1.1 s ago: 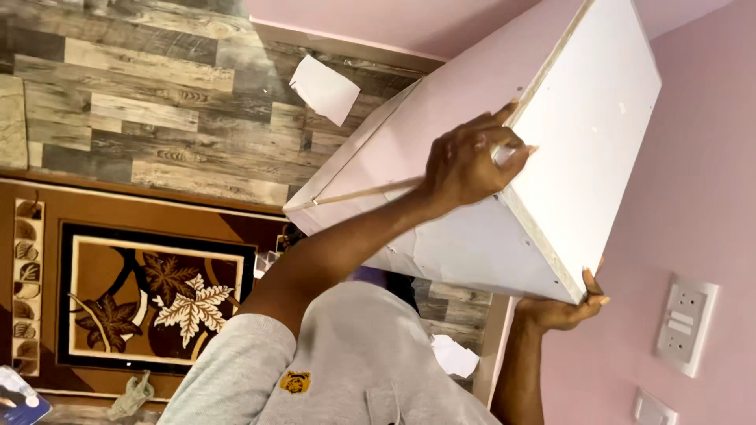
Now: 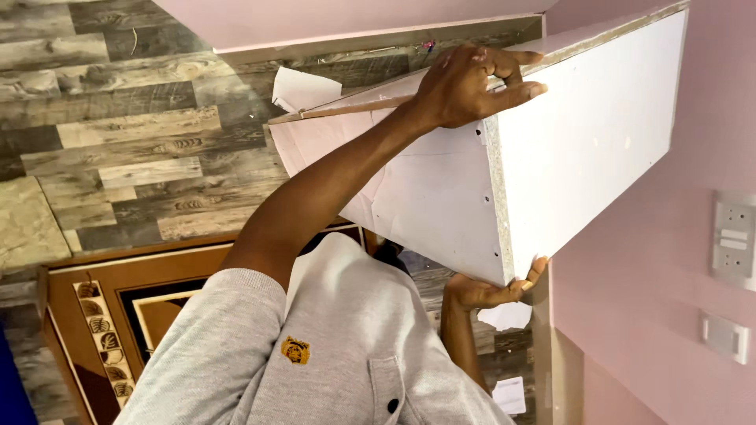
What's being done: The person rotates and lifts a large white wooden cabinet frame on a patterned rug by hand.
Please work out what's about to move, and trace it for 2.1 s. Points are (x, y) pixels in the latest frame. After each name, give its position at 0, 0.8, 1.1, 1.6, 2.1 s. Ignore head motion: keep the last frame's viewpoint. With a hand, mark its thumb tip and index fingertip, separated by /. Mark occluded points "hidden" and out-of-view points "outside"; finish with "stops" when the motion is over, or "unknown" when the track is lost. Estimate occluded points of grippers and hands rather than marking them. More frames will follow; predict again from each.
large white wooden cabinet: (496, 148) (426, 154) (408, 117) (362, 108) (313, 106)
left hand: (537, 94)/(497, 99) (438, 167)/(417, 162) (373, 140)/(366, 127) (284, 101)/(272, 103) (188, 44)/(200, 41)
right hand: (495, 280)/(521, 281) (401, 315)/(437, 320) (357, 292)/(394, 294) (268, 255)/(310, 258) (199, 210)/(234, 219)

